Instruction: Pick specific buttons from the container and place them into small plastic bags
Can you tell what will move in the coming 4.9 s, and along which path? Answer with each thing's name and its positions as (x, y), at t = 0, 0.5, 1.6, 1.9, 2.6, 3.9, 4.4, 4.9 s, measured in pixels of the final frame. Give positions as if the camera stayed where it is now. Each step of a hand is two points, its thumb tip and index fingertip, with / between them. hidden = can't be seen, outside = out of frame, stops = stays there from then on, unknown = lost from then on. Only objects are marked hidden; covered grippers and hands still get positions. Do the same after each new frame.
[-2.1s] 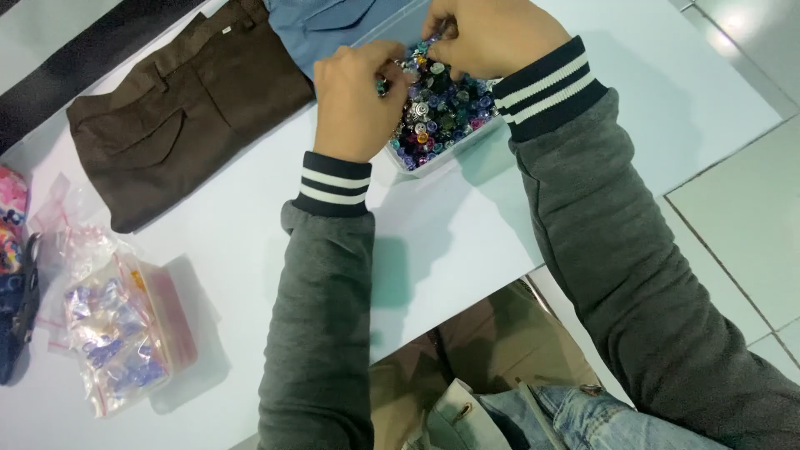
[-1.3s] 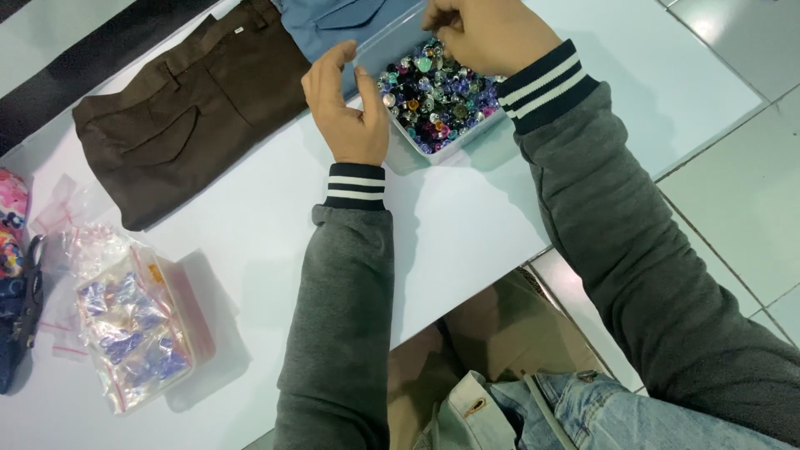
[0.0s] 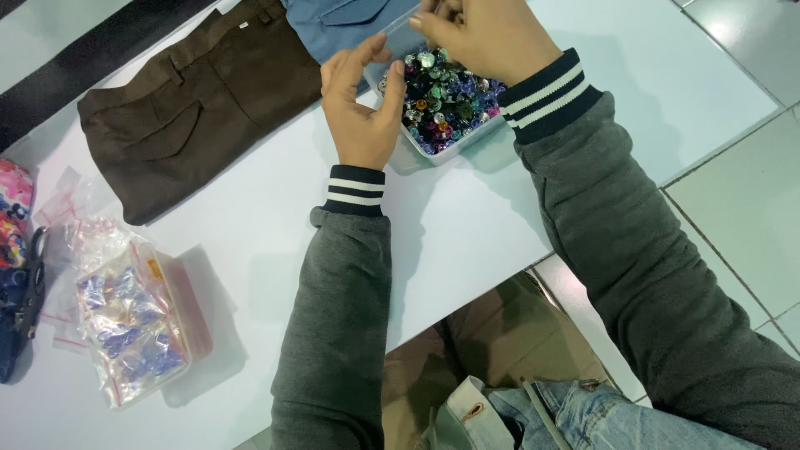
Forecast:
small purple button: hidden hidden hidden (393, 48) (383, 61) (291, 186) stops
left hand: (395, 63)/(386, 37) (401, 61)/(403, 55) (411, 66)/(401, 35) (408, 54)/(394, 30) (385, 65)/(386, 56) (284, 195)/(286, 186) (284, 191)/(283, 181) (277, 186)/(271, 177)
right hand: (413, 19)/(428, 28) (396, 33)/(391, 26) (410, 13)/(436, 31) (387, 23)/(445, 56) (430, 69)/(421, 83) (301, 186)/(299, 189) (297, 180)/(293, 175) (298, 181)/(289, 164)

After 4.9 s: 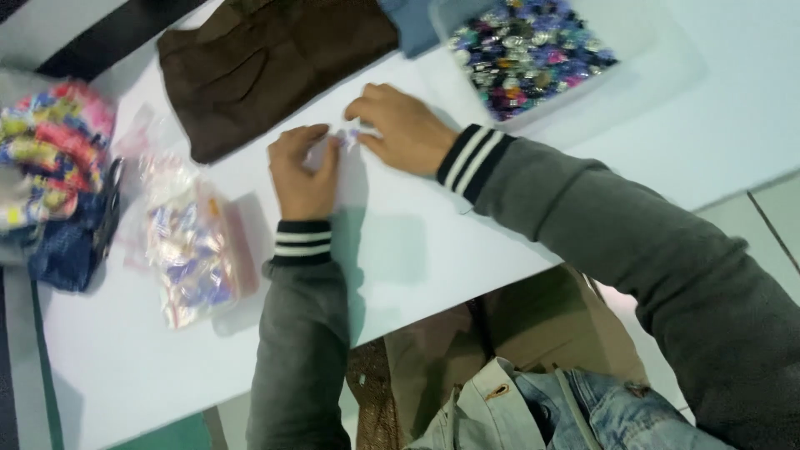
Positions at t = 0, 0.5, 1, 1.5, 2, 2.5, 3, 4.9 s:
small purple button: hidden hidden hidden hidden hidden outside outside (372, 100)
left hand: (334, 139)/(328, 130) (340, 127)/(335, 122) (475, 39)/(477, 34) (480, 37)/(499, 42) (497, 17)/(513, 12) outside (499, 4)/outside (367, 101)/(372, 94)
right hand: (354, 136)/(347, 118) (478, 8)/(490, 3) outside (559, 18)/(578, 29) outside outside outside/(536, 13) (383, 63)/(381, 67)

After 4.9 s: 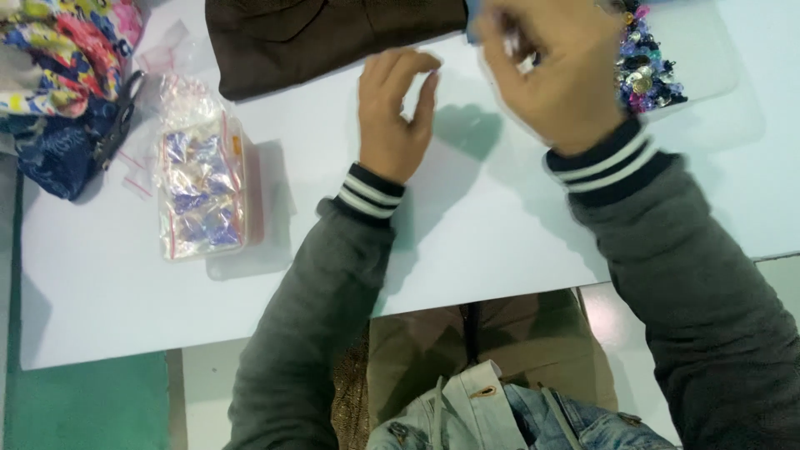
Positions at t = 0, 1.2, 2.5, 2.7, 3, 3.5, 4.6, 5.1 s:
small purple button: (435, 71) (386, 112) stops
left hand: (431, 70)/(439, 64) (369, 121)/(372, 111) (372, 120)/(369, 89) (376, 109)/(367, 86) (378, 108)/(375, 96) (511, 44)/(522, 20) (544, 13)/(573, 18) (538, 26)/(569, 20)
right hand: (469, 31)/(465, 35) (399, 118)/(402, 106) (401, 121)/(404, 106) (403, 108)/(403, 95) outside (636, 18)/(646, 20) (605, 29)/(622, 23) (626, 19)/(652, 27)

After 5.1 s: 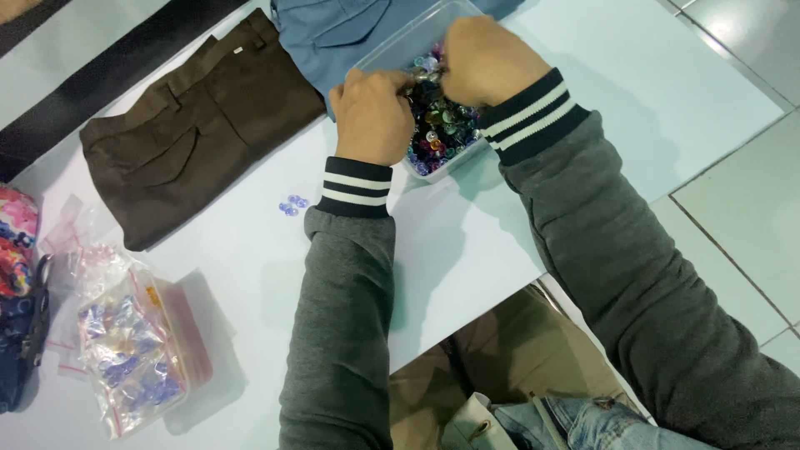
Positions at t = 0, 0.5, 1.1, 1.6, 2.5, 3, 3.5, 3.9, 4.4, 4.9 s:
left hand: (388, 98)/(412, 82) (383, 95)/(406, 91) (384, 99)/(410, 86) (397, 82)/(414, 73) (409, 91)/(418, 79) (403, 83)/(413, 69) (409, 77)/(418, 63) (404, 65)/(409, 57) (401, 77)/(406, 70) (410, 69)/(404, 43)
right hand: (454, 67)/(472, 71) (458, 69)/(460, 75) (444, 57)/(442, 63) (415, 42)/(429, 47) (460, 72)/(457, 75) (426, 57)/(422, 51) (409, 48)/(452, 72) (418, 71)/(429, 72) (432, 58)/(433, 63) (418, 44)/(423, 48)

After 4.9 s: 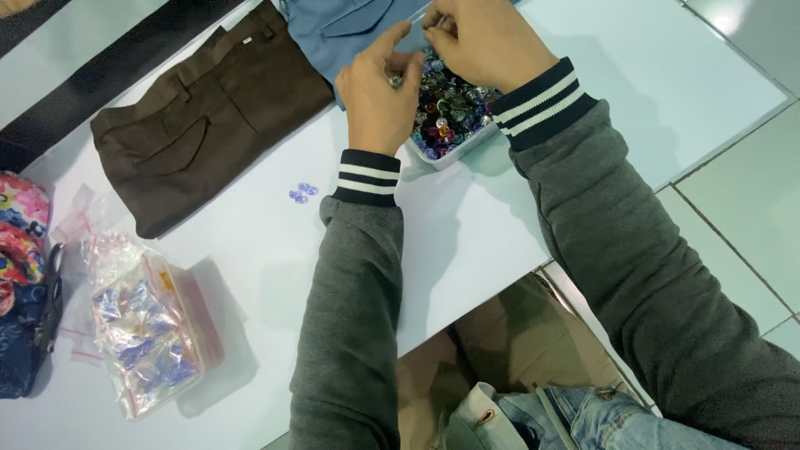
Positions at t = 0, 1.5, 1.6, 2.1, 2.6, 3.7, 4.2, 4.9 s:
left hand: (419, 55)/(414, 29) (411, 68)/(431, 53) (407, 73)/(422, 41) (411, 89)/(427, 93) (404, 74)/(429, 70) (404, 64)/(427, 56) (410, 72)/(425, 60) (410, 67)/(426, 54)
right hand: (427, 31)/(432, 35) (445, 43)/(430, 35) (447, 45)/(434, 35) (437, 33)/(452, 44) (447, 29)/(462, 54) (457, 36)/(456, 58) (448, 41)/(452, 53) (447, 34)/(434, 27)

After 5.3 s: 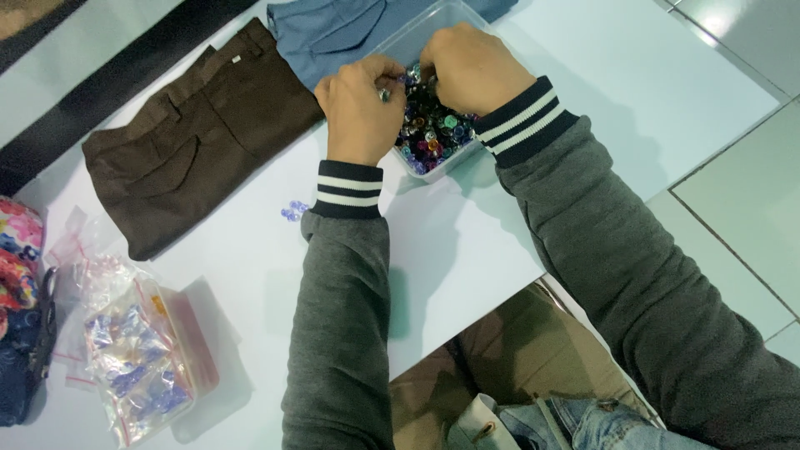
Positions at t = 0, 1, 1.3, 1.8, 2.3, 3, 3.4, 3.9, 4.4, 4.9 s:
small purple button: (404, 79) (403, 76) (386, 51) (309, 169) (295, 247) (297, 235) (298, 232) (298, 227) (298, 227) hidden
small purple button: hidden hidden (395, 30) (344, 81) (312, 227) (310, 237) (310, 234) (310, 231) (310, 231) hidden
left hand: (390, 89)/(404, 78) (389, 84)/(406, 70) (385, 68)/(390, 52) (309, 178)/(307, 170) (295, 252)/(290, 246) (283, 246)/(281, 232) (291, 239)/(287, 231) (274, 241)/(277, 233) (267, 234)/(275, 269) (403, 135)/(400, 140)

